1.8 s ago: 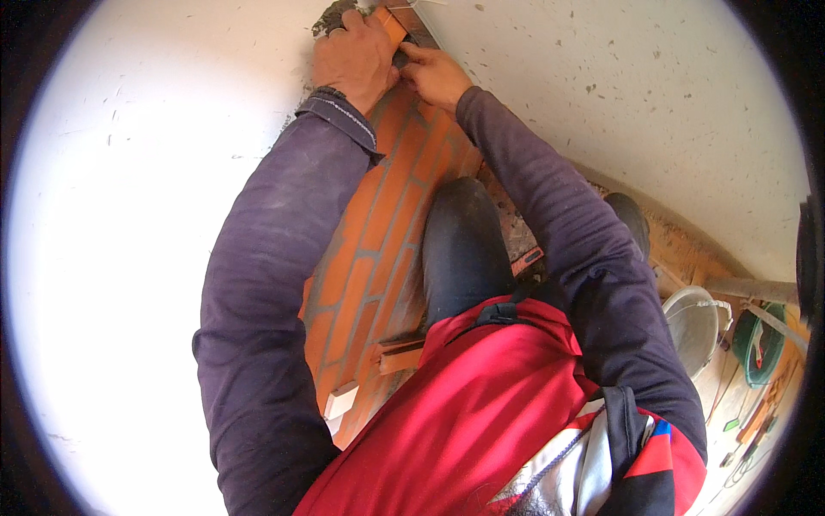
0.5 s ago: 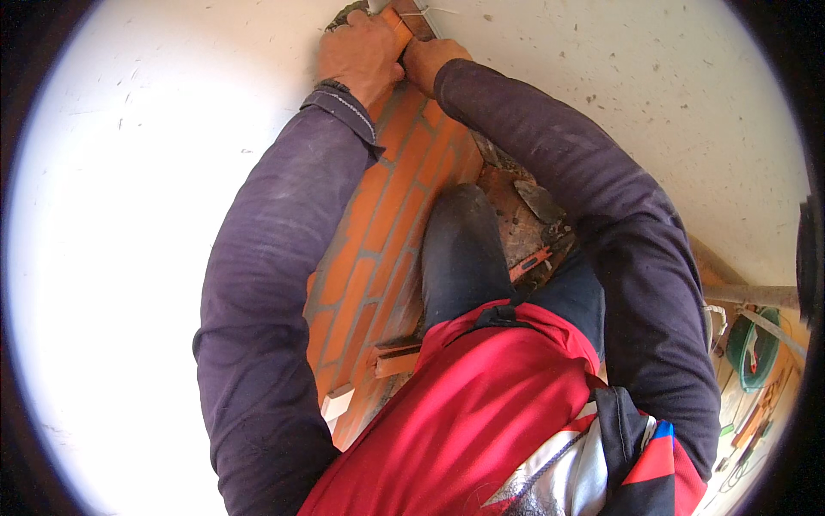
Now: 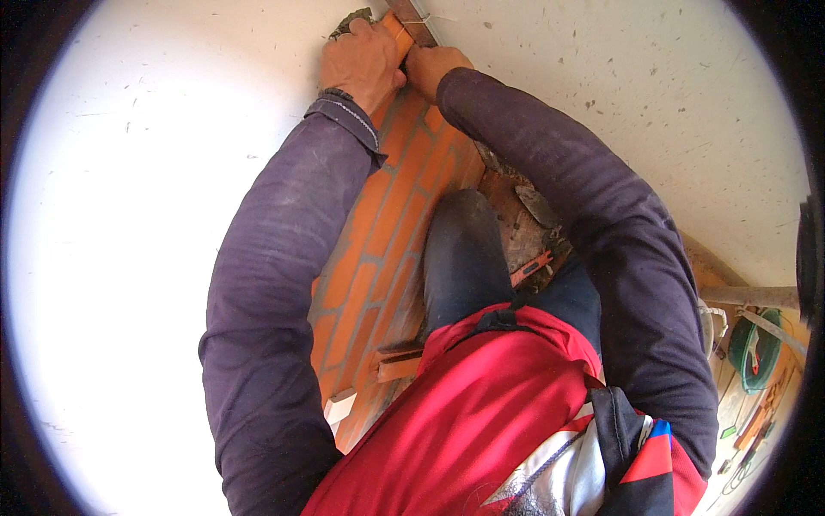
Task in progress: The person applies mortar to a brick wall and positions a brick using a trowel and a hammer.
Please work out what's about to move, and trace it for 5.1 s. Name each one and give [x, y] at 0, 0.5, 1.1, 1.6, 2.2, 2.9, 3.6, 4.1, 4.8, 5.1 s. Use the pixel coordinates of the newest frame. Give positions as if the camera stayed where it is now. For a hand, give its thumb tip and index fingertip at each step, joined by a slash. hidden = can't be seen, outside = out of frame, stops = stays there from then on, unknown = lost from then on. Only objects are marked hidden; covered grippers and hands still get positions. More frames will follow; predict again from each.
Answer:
right hand: [416, 68]/[421, 67] [409, 67]/[415, 68] [422, 76]/[425, 59] [419, 69]/[424, 65] [423, 70]/[426, 59] [419, 70]/[416, 52] [439, 86]/[439, 78] [409, 99]/[419, 60] [439, 102]/[419, 54] [440, 99]/[426, 58]

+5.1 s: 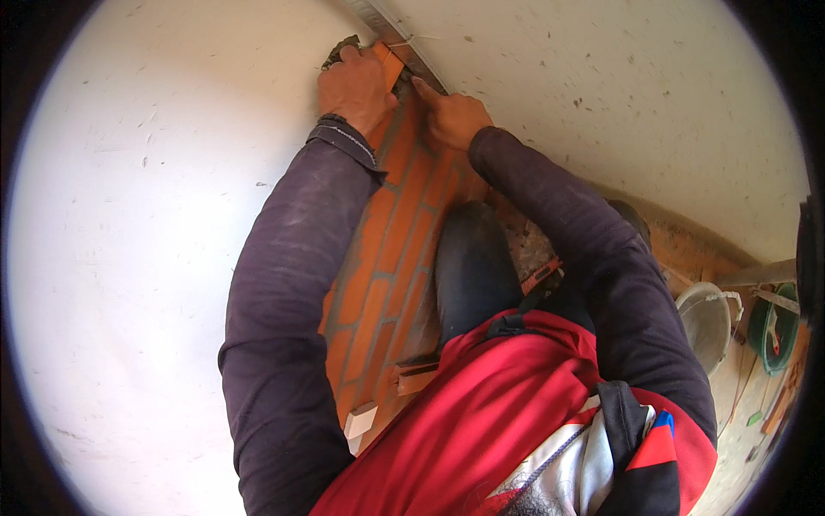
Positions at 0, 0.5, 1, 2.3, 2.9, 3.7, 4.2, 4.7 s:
claw hammer with orange handle: [550, 267] [550, 267] [550, 267] [594, 255] [601, 227] [638, 178] [625, 177] [640, 109]
left hand: [391, 95]/[362, 66] [396, 101]/[372, 75] [441, 76]/[410, 57] [585, 279]/[576, 262] [592, 241]/[595, 230] [465, 195]/[461, 200] [444, 162]/[480, 155] [440, 104]/[427, 101]
right hand: [435, 117]/[417, 78] [486, 142]/[480, 121] [634, 187]/[633, 188] [609, 234]/[614, 215] [672, 201]/[661, 204] [696, 192]/[683, 195] [687, 193]/[673, 191] [720, 182]/[707, 162]

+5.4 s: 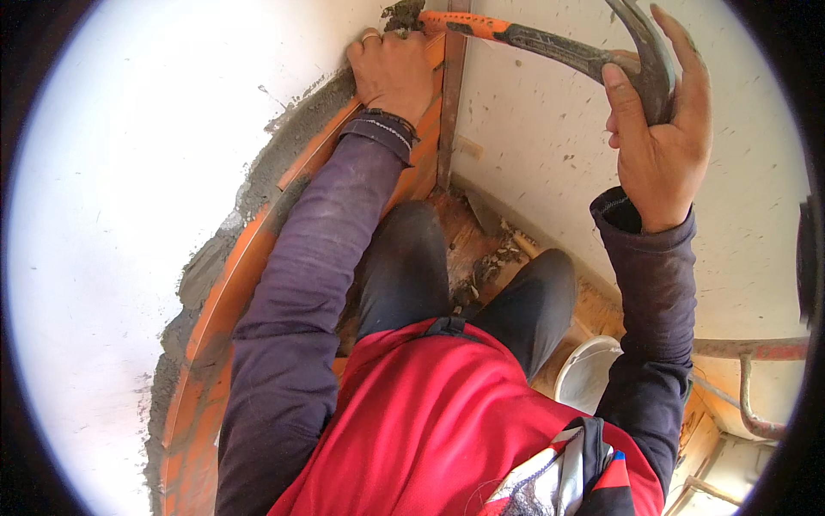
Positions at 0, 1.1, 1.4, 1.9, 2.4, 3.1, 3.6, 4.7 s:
claw hammer with orange handle: [541, 43] [549, 46] [543, 48] [559, 75] [554, 143] [510, 177] [442, 194] [375, 191]
left hand: [410, 53]/[407, 52] [418, 52]/[414, 48] [418, 49]/[415, 47] [411, 60]/[410, 46] [403, 84]/[410, 44] [407, 70]/[394, 53] [405, 52]/[384, 43] [404, 53]/[380, 38]
right hand: [614, 64]/[651, 25] [617, 68]/[646, 30] [623, 90]/[643, 36] [616, 114]/[654, 79] [612, 203]/[644, 186] [555, 251]/[583, 234] [424, 295]/[453, 293] [340, 300]/[347, 275]

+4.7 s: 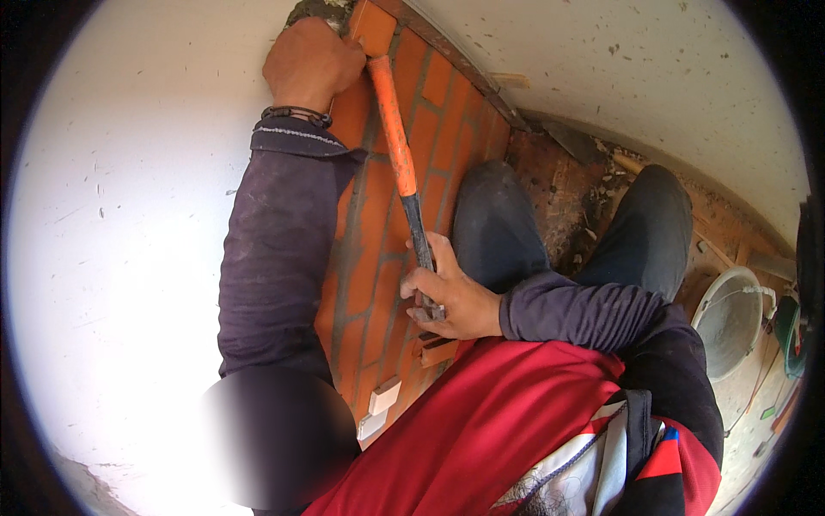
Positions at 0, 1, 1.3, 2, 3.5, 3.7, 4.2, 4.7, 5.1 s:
claw hammer with orange handle: [409, 193] [462, 170] [453, 163] [444, 163] [544, 193] [567, 200] [592, 225] [581, 113] [516, 92]
left hand: [352, 44]/[323, 47] [352, 39]/[331, 43] [359, 43]/[338, 44] [358, 53]/[331, 52] [508, 222]/[483, 195] [504, 224]/[482, 198] [476, 188]/[448, 165] [377, 75]/[342, 52] [375, 68]/[343, 46]
right hand: [413, 312]/[406, 291] [468, 291]/[460, 275] [472, 284]/[464, 266] [467, 275]/[462, 261] [628, 231]/[618, 214] [627, 196]/[616, 181] [613, 186]/[612, 178] [671, 176]/[683, 169] [627, 157]/[642, 156]

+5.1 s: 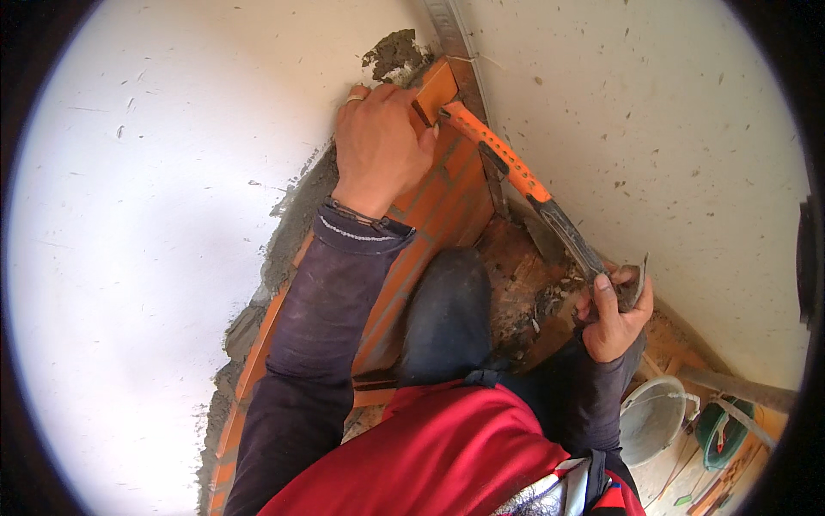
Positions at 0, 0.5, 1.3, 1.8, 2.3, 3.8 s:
claw hammer with orange handle: [547, 206] [535, 192] [535, 190] [528, 188] [530, 229] [500, 173]
left hand: [428, 126]/[411, 92] [428, 127]/[412, 94] [423, 140]/[411, 93] [428, 139]/[413, 92] [429, 145]/[403, 99] [470, 334]/[424, 290]
right hand: [603, 276]/[614, 277] [598, 258]/[609, 261] [601, 256]/[611, 259] [600, 256]/[610, 260] [624, 279]/[634, 275] [558, 278]/[560, 274]

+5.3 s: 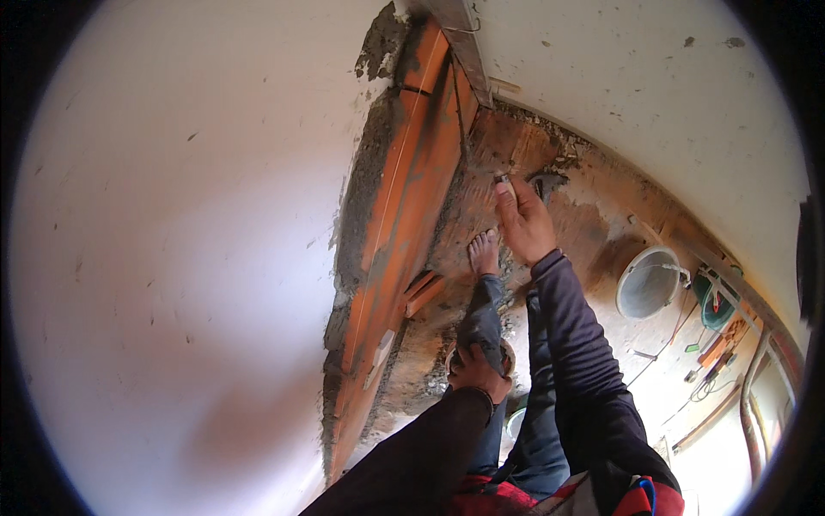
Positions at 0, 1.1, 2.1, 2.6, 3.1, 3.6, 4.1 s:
trowel with wooden handle: [474, 152] [432, 242] [448, 198] [564, 308] [642, 337] [634, 289] [628, 311]
left hand: [506, 371]/[471, 344] [493, 366]/[462, 342] [502, 360]/[460, 334] [495, 376]/[458, 342] [510, 375]/[477, 348] [516, 381]/[488, 351] [507, 377]/[478, 348]
right hand: [498, 189]/[498, 198] [450, 268]/[456, 268] [440, 264]/[437, 258] [554, 340]/[555, 345] [635, 347]/[631, 358] [625, 291]/[629, 300] [626, 321]/[619, 334]

